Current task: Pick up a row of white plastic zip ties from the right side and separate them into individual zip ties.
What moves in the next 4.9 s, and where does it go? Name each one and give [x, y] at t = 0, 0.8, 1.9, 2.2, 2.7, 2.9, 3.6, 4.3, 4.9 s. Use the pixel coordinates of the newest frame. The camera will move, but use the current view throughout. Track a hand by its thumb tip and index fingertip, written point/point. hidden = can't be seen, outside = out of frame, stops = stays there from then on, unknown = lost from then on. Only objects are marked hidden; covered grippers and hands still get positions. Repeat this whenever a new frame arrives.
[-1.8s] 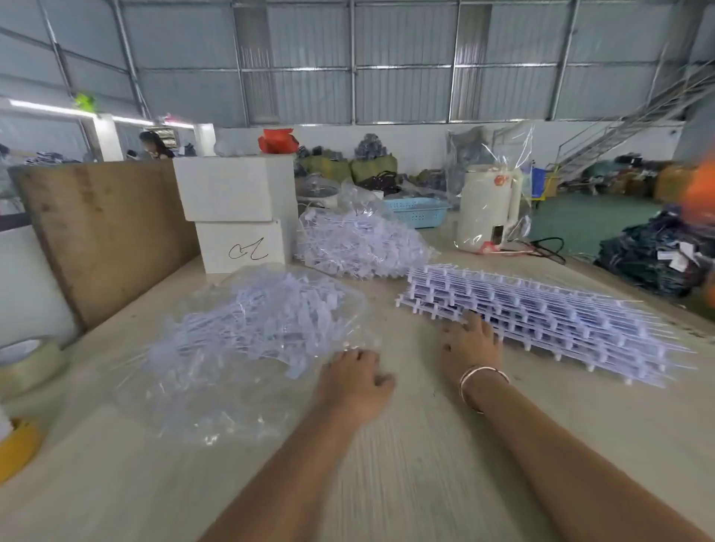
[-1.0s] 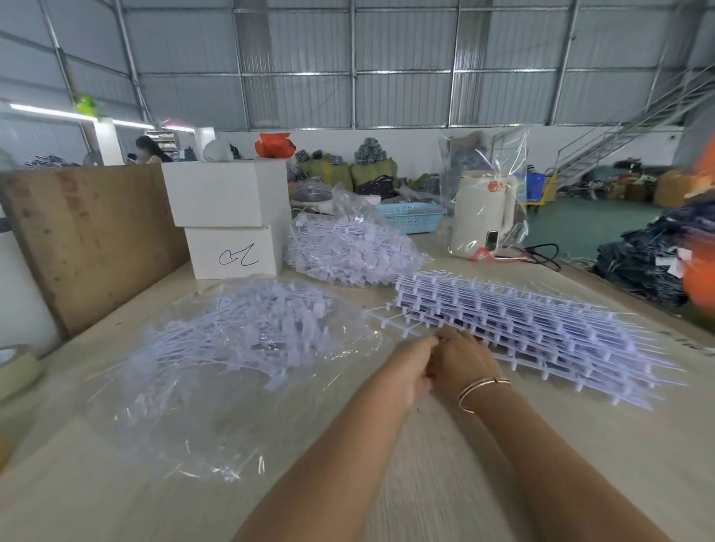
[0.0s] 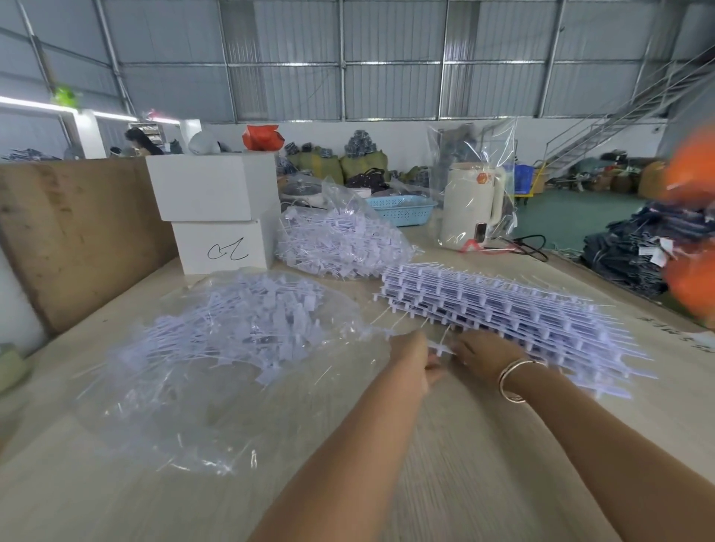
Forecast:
row of white plastic zip ties: [438, 349] [429, 362] [308, 411] [283, 393] [277, 423] [252, 434] [233, 448] [221, 450] [228, 444]
left hand: [426, 339]/[427, 339] [411, 360]/[393, 347] [351, 374]/[344, 379] [334, 369]/[315, 388] [341, 361]/[337, 387] [375, 374]/[367, 396] [372, 393]/[354, 419] [361, 363]/[367, 391] [352, 392]/[352, 394]
right hand: [450, 340]/[455, 352] [462, 333]/[456, 338] [436, 332]/[429, 331] [396, 340]/[393, 328] [396, 367]/[388, 367] [390, 375]/[391, 375] [375, 407]/[389, 410] [371, 376]/[365, 386] [380, 374]/[376, 360]

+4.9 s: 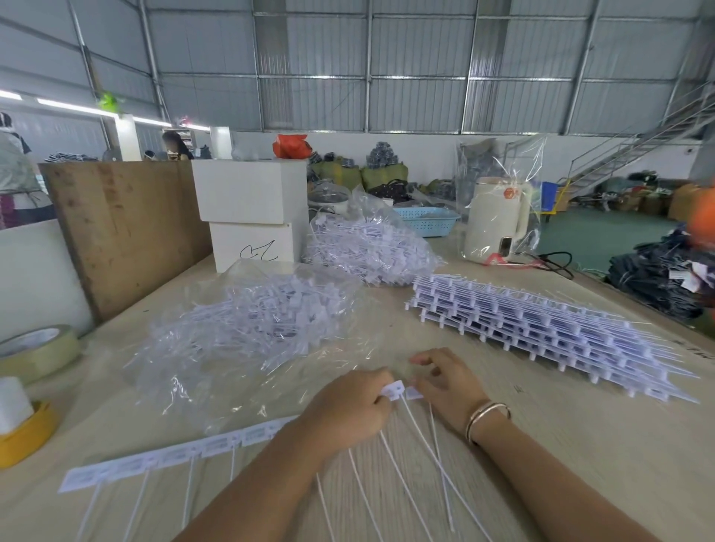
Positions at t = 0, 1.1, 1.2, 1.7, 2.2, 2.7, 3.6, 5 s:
left hand: [383, 392]/[382, 393] [393, 369]/[382, 396] [392, 371]/[381, 398] [391, 362]/[398, 383] [375, 373]/[368, 386] [380, 374]/[390, 365] [381, 383]/[378, 417] [354, 382]/[362, 386]
right hand: [409, 377]/[405, 363] [397, 380]/[403, 385] [396, 383]/[401, 387] [400, 372]/[402, 376] [396, 380]/[399, 380] [393, 368]/[393, 389] [383, 398]/[390, 401] [398, 370]/[388, 364]

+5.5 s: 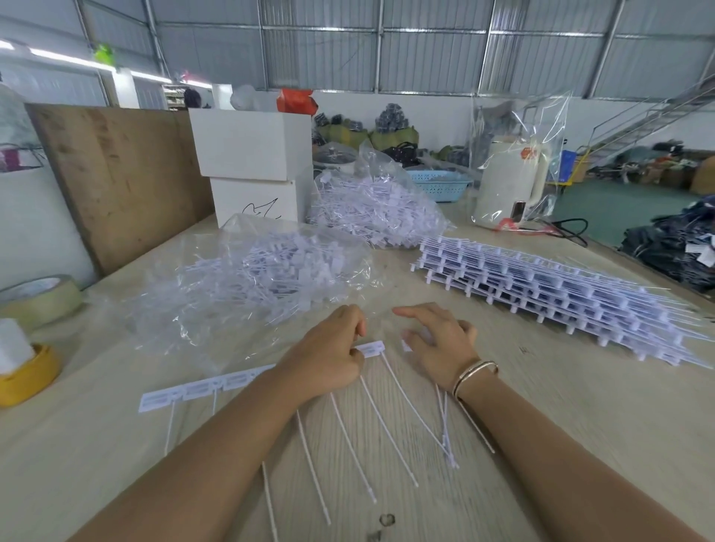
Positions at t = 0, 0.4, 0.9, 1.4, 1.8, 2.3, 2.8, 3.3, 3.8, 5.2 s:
row of white plastic zip ties: [266, 373] [283, 375] [300, 374] [314, 377] [315, 375] [308, 371] [291, 377] [281, 382] [310, 367] [337, 375]
left hand: [352, 348]/[362, 336] [373, 343]/[367, 348] [381, 346]/[366, 368] [381, 339]/[376, 374] [373, 340]/[366, 380] [368, 327]/[356, 354] [356, 355]/[374, 345] [343, 342]/[359, 352] [374, 334]/[356, 350] [385, 313]/[376, 350]
right hand: [403, 327]/[388, 309] [397, 333]/[396, 345] [382, 346]/[388, 357] [382, 337]/[386, 346] [381, 334]/[388, 343] [382, 334]/[386, 343] [384, 329]/[377, 326] [361, 378]/[371, 374] [385, 344]/[391, 347] [396, 319]/[389, 325]

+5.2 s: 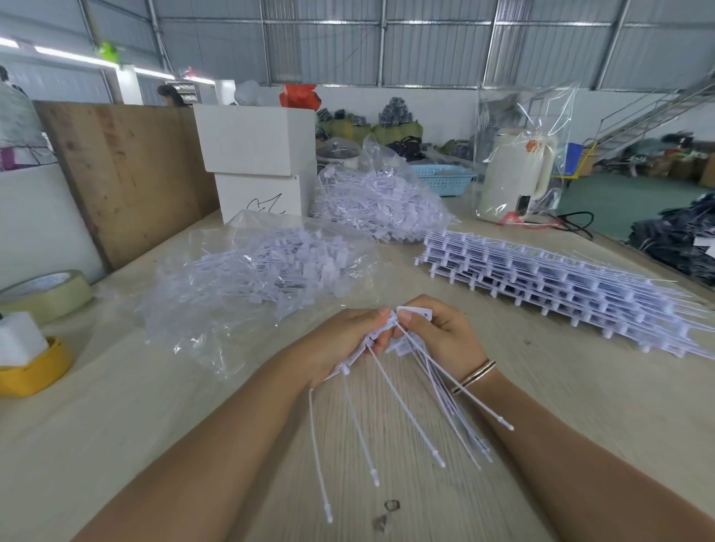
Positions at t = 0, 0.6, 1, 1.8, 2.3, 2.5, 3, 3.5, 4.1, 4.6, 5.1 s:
row of white plastic zip ties: [341, 367] [299, 361] [321, 355] [340, 322] [348, 333] [338, 336] [337, 333] [365, 325] [372, 332] [364, 333] [350, 330]
left hand: [388, 306]/[379, 342] [361, 330]/[355, 337] [388, 330]/[388, 329] [380, 325]/[381, 313] [390, 319]/[383, 324] [383, 323]/[382, 328] [385, 337]/[389, 301] [370, 327]/[383, 310] [392, 333]/[386, 331] [391, 333]/[387, 333] [383, 329]/[374, 315]
right hand: [399, 311]/[392, 317] [405, 314]/[405, 303] [387, 320]/[388, 328] [393, 326]/[394, 331] [394, 318]/[392, 327] [416, 303]/[410, 304] [384, 322]/[383, 322] [406, 317]/[409, 324] [388, 333]/[399, 334] [396, 324]/[395, 328] [399, 314]/[398, 308]

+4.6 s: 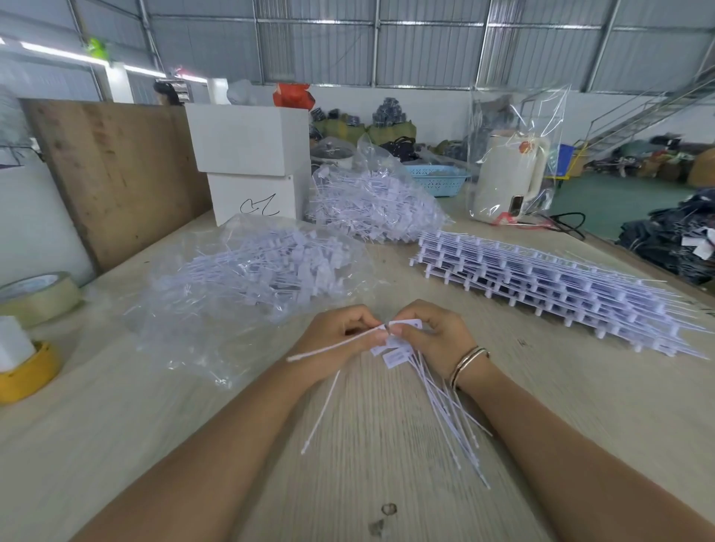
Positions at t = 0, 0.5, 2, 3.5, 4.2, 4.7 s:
row of white plastic zip ties: [360, 335] [345, 332] [361, 332] [382, 325] hidden hidden
bunch of loose white zip ties: [430, 391] [430, 391] [430, 391] [430, 391] [416, 369] [414, 366]
left hand: [387, 335]/[383, 335] [378, 330]/[370, 317] [379, 340]/[377, 324] [384, 328]/[388, 333] [377, 332]/[391, 321] [388, 350]/[365, 368]
right hand: [392, 325]/[391, 330] [395, 315]/[393, 309] [393, 318]/[394, 322] [393, 318]/[392, 321] [421, 296]/[411, 301] [419, 343]/[434, 321]

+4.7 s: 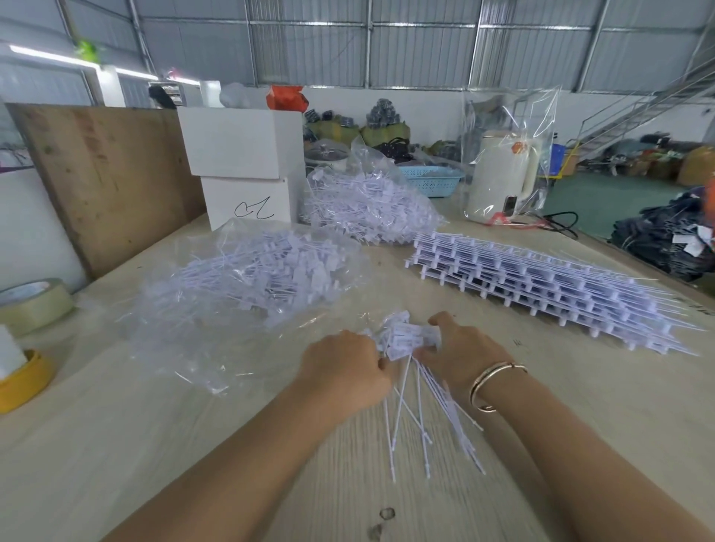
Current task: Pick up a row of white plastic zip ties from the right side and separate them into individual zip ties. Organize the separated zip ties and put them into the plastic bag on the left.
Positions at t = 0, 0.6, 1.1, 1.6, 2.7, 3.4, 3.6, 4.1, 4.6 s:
bunch of loose white zip ties: [411, 369] [403, 329] [334, 307] [351, 332] [362, 329] stops
row of white plastic zip ties: hidden hidden hidden [529, 304] [501, 299] [494, 307] [485, 312] [427, 362] [326, 355]
left hand: [385, 353]/[362, 372] [380, 347]/[383, 327] [327, 319]/[335, 308] [407, 348]/[402, 310] [465, 310]/[466, 316] [469, 305]/[487, 306] [454, 305]/[461, 303] [406, 294]/[421, 303] [396, 312]/[379, 339]
right hand: [416, 345]/[430, 323] [445, 317]/[437, 301] [440, 324]/[427, 318] [450, 320]/[435, 315] [494, 319]/[477, 294] [495, 297]/[495, 299] [488, 278]/[499, 321] [502, 276]/[512, 301] [435, 286]/[435, 296]

